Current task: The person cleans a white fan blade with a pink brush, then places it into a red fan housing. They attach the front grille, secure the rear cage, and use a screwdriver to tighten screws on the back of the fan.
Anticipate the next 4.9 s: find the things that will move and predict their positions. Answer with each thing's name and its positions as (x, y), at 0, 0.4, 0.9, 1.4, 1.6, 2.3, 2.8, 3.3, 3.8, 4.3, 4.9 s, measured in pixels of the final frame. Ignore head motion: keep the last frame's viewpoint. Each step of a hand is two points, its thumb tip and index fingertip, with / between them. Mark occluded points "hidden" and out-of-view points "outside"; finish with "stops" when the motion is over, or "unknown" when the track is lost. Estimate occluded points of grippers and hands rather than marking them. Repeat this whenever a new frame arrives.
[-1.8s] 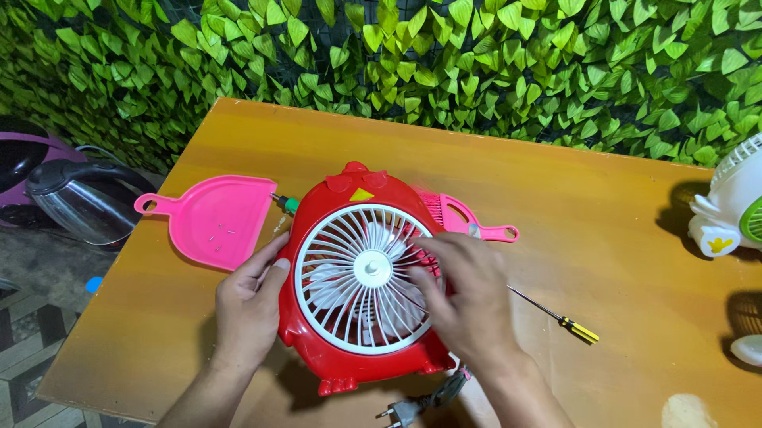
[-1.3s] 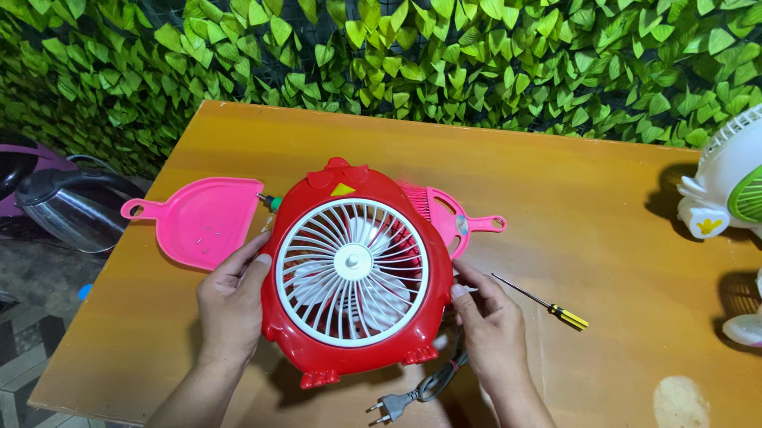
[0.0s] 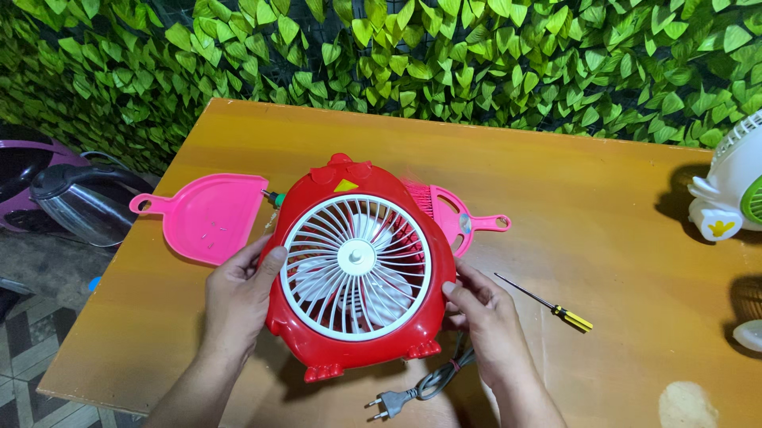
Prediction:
red bird-shaped fan: (357, 266) (350, 267) (353, 266) (365, 240) (381, 227) (367, 276) (322, 305) (309, 307) (319, 313) (307, 313) (336, 287)
gray power cord with plug: (429, 385) (429, 385) (429, 385) (441, 384) (423, 366) (522, 325) (499, 335) (433, 382) (423, 381) stops
left hand: (279, 252)/(276, 236) (275, 252)/(273, 235) (266, 245)/(276, 235) (271, 231)/(292, 213) (288, 226)/(295, 198) (263, 193)/(316, 204) (232, 254)/(261, 252) (234, 258)/(260, 252) (246, 262)/(270, 260) (257, 265)/(276, 271) (258, 269)/(275, 272)
right hand: (448, 285)/(447, 259) (439, 264)/(429, 267) (440, 262)/(432, 263) (444, 264)/(455, 237) (432, 297)/(464, 255) (398, 376)/(408, 353) (342, 402)/(331, 399) (311, 420)/(303, 399) (263, 265)/(267, 250) (212, 211)/(213, 210) (223, 213)/(226, 214)

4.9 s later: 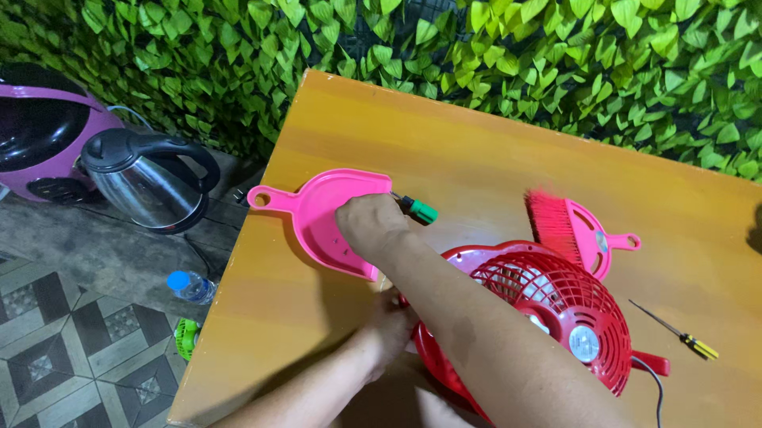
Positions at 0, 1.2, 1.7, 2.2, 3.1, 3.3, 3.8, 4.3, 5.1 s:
red bird-shaped fan: (536, 327) (522, 350) (526, 351) (496, 342) (485, 342) (527, 322) (531, 327) (505, 335) (504, 336)
left hand: (431, 299)/(436, 299) (422, 300)/(425, 292) (419, 300)/(424, 295) (423, 302)/(425, 295) (419, 299)/(410, 319) (437, 294)/(443, 287) (436, 299)/(441, 294) stops
right hand: (366, 227)/(367, 227) (635, 345)/(651, 314) (647, 349)/(645, 315) (634, 335)/(639, 304) (401, 235)/(393, 226) (355, 239)/(350, 233) (345, 226)/(351, 220) (674, 384)/(670, 376) (603, 404)/(595, 393)

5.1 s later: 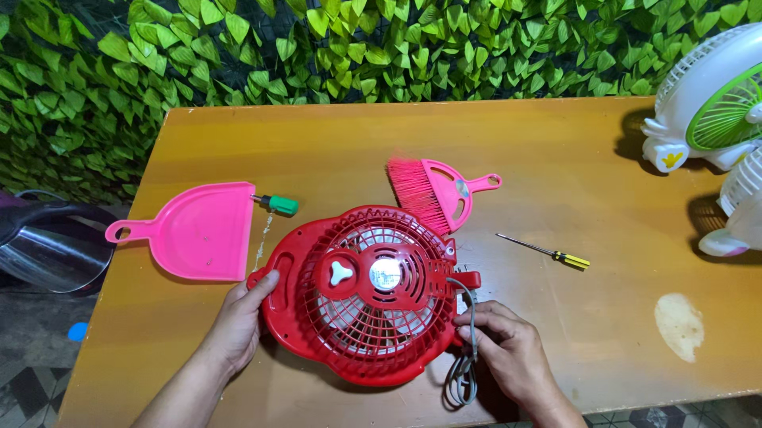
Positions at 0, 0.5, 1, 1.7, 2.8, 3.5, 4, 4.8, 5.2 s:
gray power cord with plug: (462, 371) (462, 370) (481, 362) (481, 360) (476, 333) stops
right hand: (466, 331)/(459, 323) (475, 331)/(467, 325) (492, 334)/(488, 318) (496, 330)/(488, 309) (561, 272)/(564, 266) (540, 274)/(546, 271) (538, 274)/(540, 266) (523, 288)/(524, 280) (463, 342)/(461, 331)

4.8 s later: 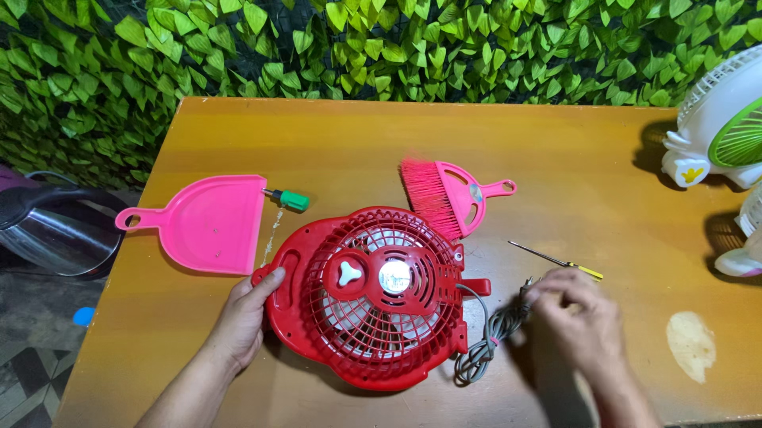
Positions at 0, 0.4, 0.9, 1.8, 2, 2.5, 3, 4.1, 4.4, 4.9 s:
yellow and black screwdriver: (568, 266) (568, 266) (568, 266) (563, 265) (546, 247) (536, 251) (491, 243) (495, 239) (489, 242) (487, 241)
right hand: (533, 296)/(534, 289) (469, 347)/(467, 336) (468, 344)/(470, 330) (568, 271)/(576, 264) (550, 254)/(549, 245) (529, 255)/(532, 249) (490, 234)/(497, 234) (506, 234)/(467, 203) (513, 255)/(472, 214) (495, 239)/(466, 213)

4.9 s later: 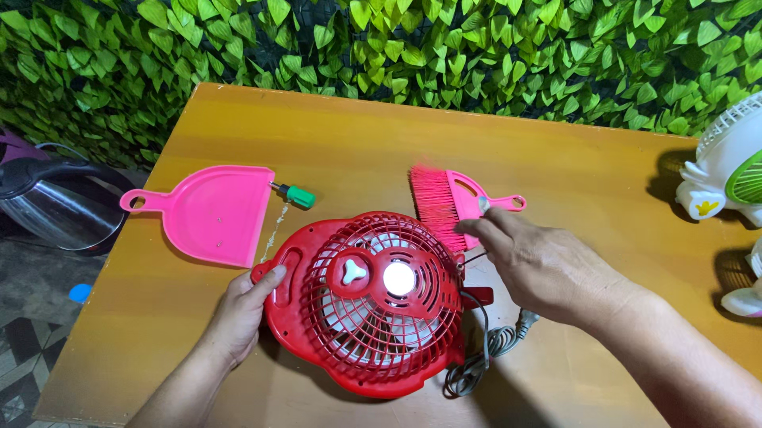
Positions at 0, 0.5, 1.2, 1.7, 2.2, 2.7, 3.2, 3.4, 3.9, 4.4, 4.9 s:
yellow and black screwdriver: (483, 254) (487, 248) (477, 258) (480, 255) (480, 255) (550, 281) (542, 348) (536, 345) (535, 341) (484, 344) hidden
left hand: (279, 269)/(296, 269) (277, 269)/(294, 271) (277, 268)/(294, 269) (281, 271)/(283, 245) stops
right hand: (492, 252)/(465, 222) (488, 241)/(457, 200) (481, 253)/(455, 212) (504, 251)/(457, 216) (495, 254)/(462, 220) (561, 279)/(545, 260) (558, 350)/(546, 335) (550, 351)/(539, 332) (546, 347)/(534, 329) (526, 365)/(490, 335) (519, 356)/(446, 314)

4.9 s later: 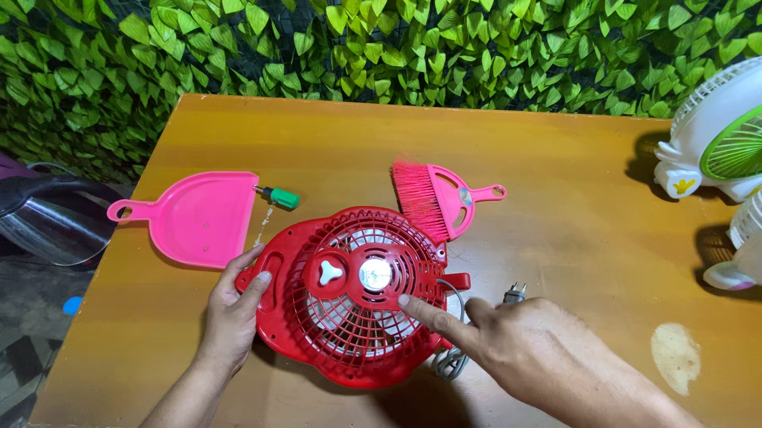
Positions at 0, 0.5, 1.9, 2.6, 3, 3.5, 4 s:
right hand: (498, 340)/(425, 303) (487, 336)/(421, 295) (484, 331)/(429, 276) (482, 332)/(445, 280) (496, 341)/(462, 302) (473, 342)/(498, 325) (470, 344)/(497, 326)

